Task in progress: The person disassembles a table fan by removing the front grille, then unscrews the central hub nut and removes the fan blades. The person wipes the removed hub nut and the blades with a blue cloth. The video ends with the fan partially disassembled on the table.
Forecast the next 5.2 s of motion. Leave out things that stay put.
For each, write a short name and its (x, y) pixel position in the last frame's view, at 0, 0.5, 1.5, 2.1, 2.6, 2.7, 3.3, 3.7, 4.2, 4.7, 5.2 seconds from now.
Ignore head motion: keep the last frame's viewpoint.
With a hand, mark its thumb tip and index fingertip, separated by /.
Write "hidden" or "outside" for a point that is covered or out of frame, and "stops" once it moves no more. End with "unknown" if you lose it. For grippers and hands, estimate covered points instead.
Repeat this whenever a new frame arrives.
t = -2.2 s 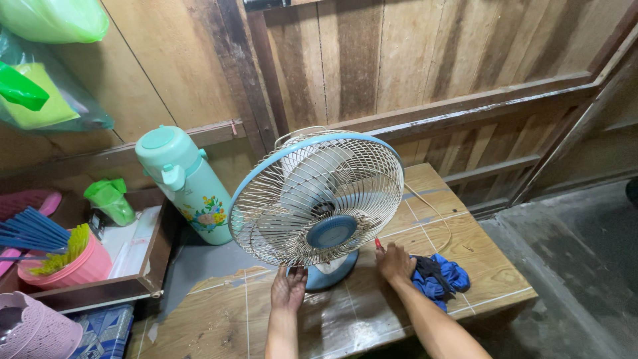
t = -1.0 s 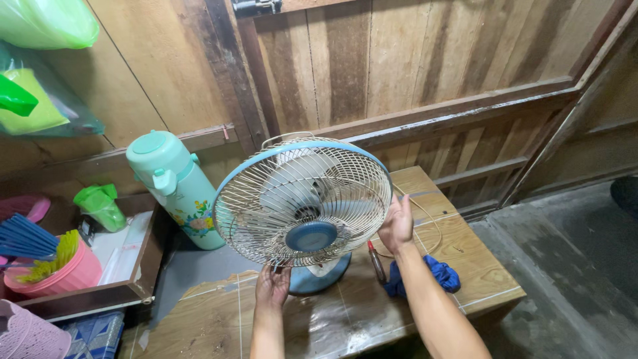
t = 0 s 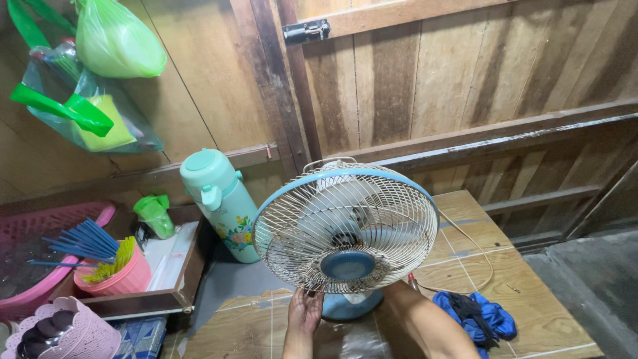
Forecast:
table fan body with rear guard: (346, 242) (339, 242) (339, 251) (333, 258) (340, 252) (343, 250) (345, 250) (347, 247) (348, 243) (345, 249) (346, 250)
front wire grille: (346, 236) (334, 243) (325, 244) (330, 248) (336, 243) (340, 243) (349, 247) (353, 242) (354, 236) (347, 237) (346, 236)
blue plastic rim band: (345, 172) (344, 184) (346, 188) (343, 183) (346, 178) (349, 178) (354, 182) (348, 176) (346, 171) (342, 168) (341, 167)
left hand: (302, 278)/(310, 270) (297, 258)/(305, 252) (299, 255)/(307, 248) (303, 259)/(309, 253) (301, 264)/(308, 256) (301, 265)/(309, 257) (300, 269)/(308, 260) (303, 281)/(311, 273) (308, 287)/(312, 273) (305, 284)/(313, 277) (305, 282)/(313, 275)
right hand: (349, 241)/(347, 232) (357, 246)/(352, 237) (397, 307)/(406, 280) (396, 317)/(406, 286) (383, 260)/(378, 247) (369, 258)/(365, 247) (343, 250)/(341, 243) (345, 245)/(344, 238) (368, 238)/(365, 233) (436, 271)/(399, 245) (431, 273)/(397, 249)

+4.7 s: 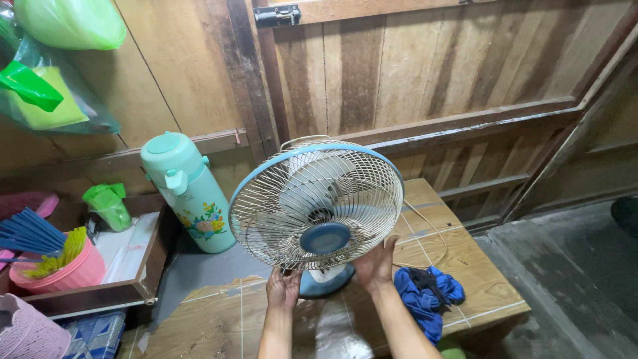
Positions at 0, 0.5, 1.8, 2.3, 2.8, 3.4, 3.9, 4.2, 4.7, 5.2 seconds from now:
front wire grille: (319, 212) (318, 211) (318, 213) (320, 213) (319, 215) (317, 213) (318, 216) (319, 221) (317, 231) (326, 251)
blue plastic rim band: (315, 147) (314, 145) (317, 146) (314, 146) (313, 148) (313, 145) (312, 156) (312, 169) (310, 181) (320, 217)
right hand: (400, 236)/(367, 217) (396, 236)/(365, 219) (366, 194)/(372, 151) (366, 194)/(375, 152) (365, 195)/(375, 152) (359, 192)/(367, 151) (361, 193)/(360, 150) (371, 183)/(367, 162) (353, 231)/(368, 176) (367, 271)/(385, 211)

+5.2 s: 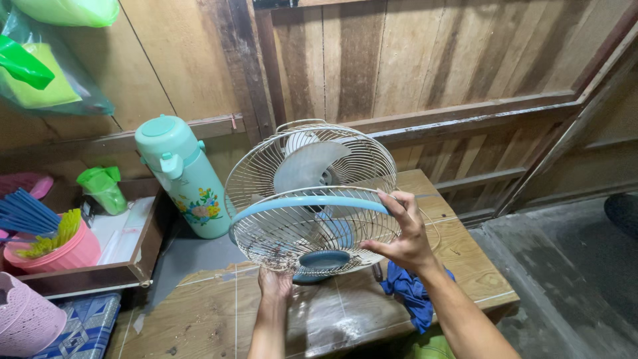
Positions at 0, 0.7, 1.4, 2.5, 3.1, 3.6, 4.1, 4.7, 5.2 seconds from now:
front wire grille: (319, 234) (327, 255) (324, 294) (304, 315) (253, 303) (216, 304) (212, 306) stops
blue plastic rim band: (314, 200) (325, 215) (325, 255) (295, 245) (186, 304) (153, 309) (149, 306) (149, 301) (156, 329)
left hand: (265, 250)/(277, 242) (254, 267)/(264, 262) (221, 295)/(237, 298) (219, 310)/(220, 294) (180, 306)/(177, 294) (154, 306)/(145, 298) (154, 311)/(140, 307) (155, 320)/(135, 306) (162, 332)/(131, 338)
right hand: (359, 252)/(377, 193) (378, 267)/(397, 227) (428, 268)/(397, 258) (370, 285)/(359, 266) (312, 266)/(307, 259) (273, 267)/(271, 257) (266, 269)/(270, 260) (274, 264)/(276, 257) (273, 270)/(275, 269)

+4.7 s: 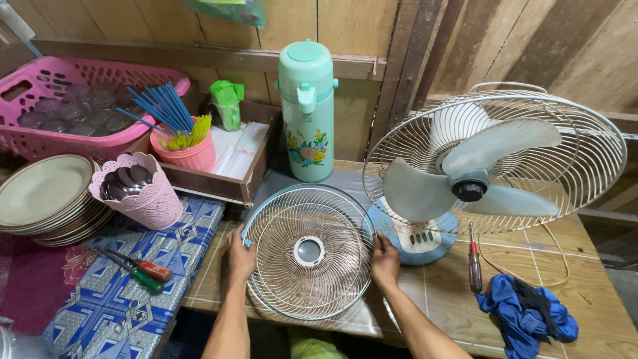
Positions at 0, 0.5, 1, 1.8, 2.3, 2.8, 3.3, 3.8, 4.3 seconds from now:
table fan body with rear guard: (467, 179) (467, 179) (467, 179) (467, 179) (467, 179) (467, 179) (464, 188) (442, 184) (444, 184)
front wire grille: (309, 253) (307, 256) (308, 258) (307, 257) (309, 252) (343, 251) stops
blue plastic rim band: (249, 221) (247, 247) (232, 260) (233, 262) (295, 198) stops
left hand: (254, 242)/(241, 223) (257, 255)/(232, 248) (237, 269)/(232, 270) (240, 272)/(236, 268) (265, 283)/(236, 276) (381, 257)/(370, 238) (392, 170)/(362, 144) (387, 216)/(388, 201) (396, 220)/(397, 208)
right hand: (376, 237)/(377, 231) (373, 243)/(371, 241) (366, 253)/(374, 245) (367, 255)/(364, 251) (368, 267)/(364, 260) (439, 281)/(435, 272) (562, 220)/(561, 207) (561, 218)/(543, 212) (567, 206)/(549, 201)

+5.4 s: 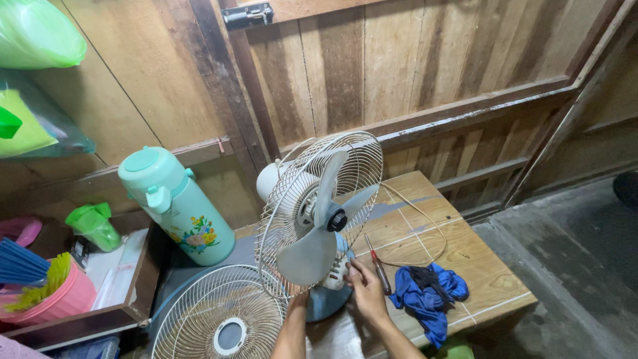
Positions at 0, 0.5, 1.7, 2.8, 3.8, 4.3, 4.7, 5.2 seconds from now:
left hand: (315, 263)/(306, 255) (295, 320)/(291, 314) (316, 224)/(311, 207) (309, 251)/(313, 246) (336, 307)/(290, 295) (329, 240)/(300, 235) (303, 261)/(328, 261) (328, 247)/(307, 230)
right hand: (352, 269)/(350, 260) (346, 240)/(346, 236) (328, 233)/(346, 220) (328, 236)/(347, 217) (330, 236)/(345, 223) (335, 237)/(351, 212) (332, 236)/(351, 216) (335, 241)/(346, 219)

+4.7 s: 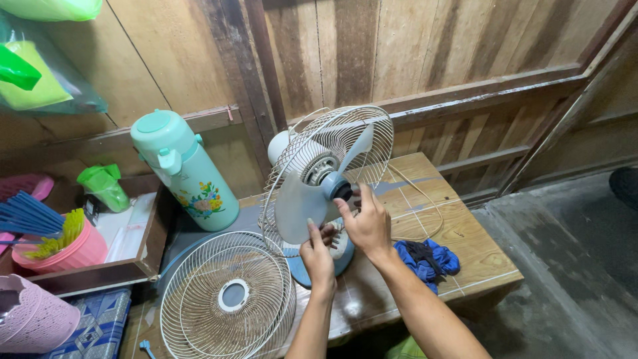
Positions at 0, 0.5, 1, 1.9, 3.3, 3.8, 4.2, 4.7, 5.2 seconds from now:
black hub nut: (343, 191) (343, 193) (342, 192) (343, 191) (343, 193) (343, 192) (343, 193) (349, 196) (339, 237)
left hand: (309, 225)/(332, 227) (336, 208)/(317, 192) (319, 196)/(312, 188) (313, 230)/(313, 228) (311, 200)/(306, 198) (344, 236)/(348, 241) (318, 193)/(309, 188) (313, 218)/(305, 210) (320, 240)/(343, 238)
right hand: (339, 201)/(358, 184) (341, 207)/(353, 186) (339, 204)/(351, 185) (337, 203)/(351, 190) (337, 204)/(352, 186) (339, 205)/(357, 185) (337, 210)/(360, 184) (339, 206)/(356, 186) (339, 249)/(345, 226)

